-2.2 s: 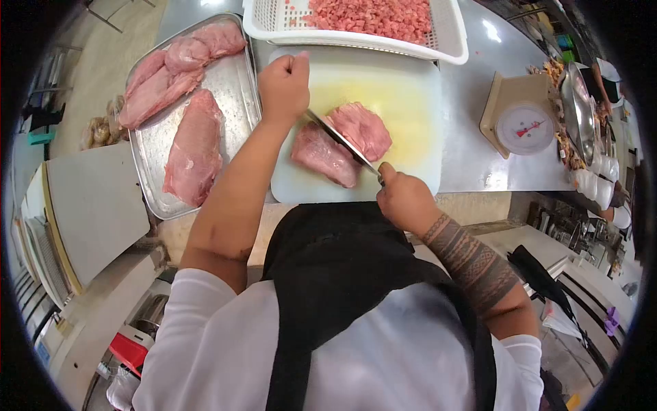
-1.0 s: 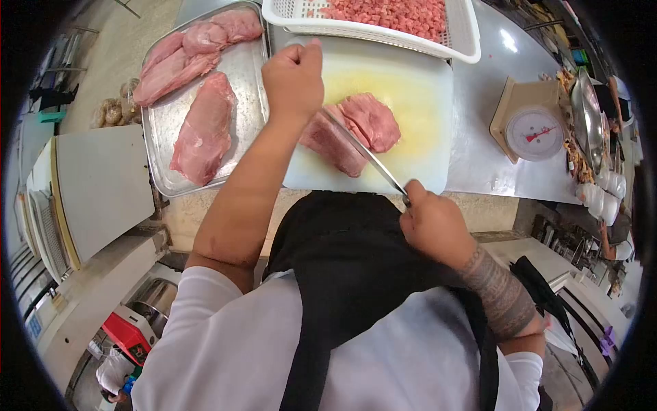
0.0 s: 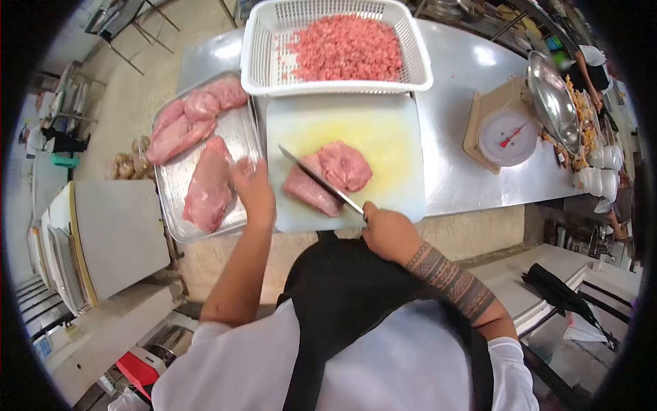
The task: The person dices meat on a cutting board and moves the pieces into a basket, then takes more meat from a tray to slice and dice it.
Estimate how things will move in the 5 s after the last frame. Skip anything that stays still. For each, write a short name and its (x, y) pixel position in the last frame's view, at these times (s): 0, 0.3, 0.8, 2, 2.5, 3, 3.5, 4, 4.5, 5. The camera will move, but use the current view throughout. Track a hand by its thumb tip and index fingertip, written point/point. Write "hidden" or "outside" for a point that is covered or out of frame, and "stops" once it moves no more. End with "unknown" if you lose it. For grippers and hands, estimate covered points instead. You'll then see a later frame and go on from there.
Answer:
steel cleaver: (323, 182) (335, 190) (370, 165) (364, 158) (363, 158) (344, 146) (336, 142) (348, 150) (340, 150) (341, 153)
block of raw meat: (312, 191) (314, 190) (342, 163) (346, 161) (346, 163) (345, 164) (349, 166) (343, 164) stops
left hand: (262, 161)/(246, 159) (318, 191)/(301, 183) (341, 164)/(324, 156) (339, 172)/(325, 146) (336, 165)/(326, 142) (335, 164)/(327, 143) (337, 163)/(325, 143) (335, 164)/(323, 143) (335, 164)/(324, 146) (336, 165)/(323, 148)
right hand: (369, 229)/(373, 218) (383, 231)/(383, 221) (403, 212)/(404, 199) (407, 206)/(402, 190) (412, 208)/(412, 197) (397, 192)/(394, 181) (381, 186)/(378, 174) (395, 193)/(392, 182) (391, 195)/(389, 187) (389, 196)/(387, 189)

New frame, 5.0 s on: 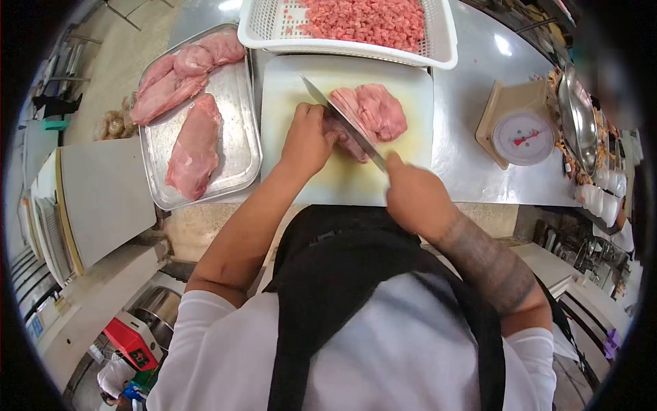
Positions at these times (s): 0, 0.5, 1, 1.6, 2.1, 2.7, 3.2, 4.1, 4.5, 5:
steel cleaver: (346, 124) (343, 114) (353, 123) (348, 121) (354, 126) (366, 131) (364, 139) (338, 120) (320, 103) (353, 138)
block of raw meat: (345, 138) (344, 151) (307, 145) (327, 123) (335, 128) (340, 132) (340, 135) (341, 136) (335, 130) (340, 136)
left hand: (338, 135)/(325, 115) (333, 149)/(341, 124) (311, 158)/(298, 155) (332, 131)/(308, 115) (333, 135)/(320, 107) (341, 138)/(323, 109) (338, 137)/(321, 107) (335, 133)/(320, 106) (333, 133)/(321, 106) (325, 128)/(317, 108)
right hand: (394, 180)/(394, 171) (388, 167)/(388, 154) (388, 177)/(390, 147) (386, 169)/(385, 150) (396, 172)/(399, 161) (405, 186)/(409, 177) (411, 197)/(413, 187) (381, 179)/(381, 168) (361, 153)/(363, 143) (401, 199)/(404, 188)

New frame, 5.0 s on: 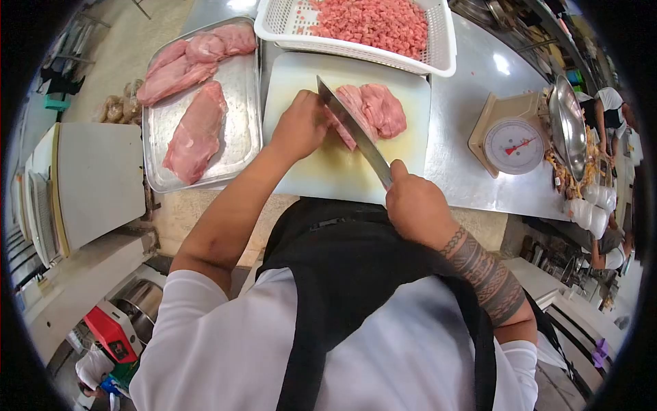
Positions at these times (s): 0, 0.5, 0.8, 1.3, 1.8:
steel cleaver: (354, 130) (336, 109) (316, 91) (317, 90) (411, 123)
block of raw meat: (341, 130) (338, 128) (329, 118) (331, 116) (337, 122)
left hand: (327, 122)/(321, 102) (329, 120)/(321, 103) (329, 122)/(320, 103) (329, 119)/(321, 100) (321, 117)/(333, 93)
right hand: (396, 191)/(400, 180) (372, 159)/(374, 151) (347, 138)/(350, 131) (354, 142)/(354, 135) (425, 186)/(431, 178)

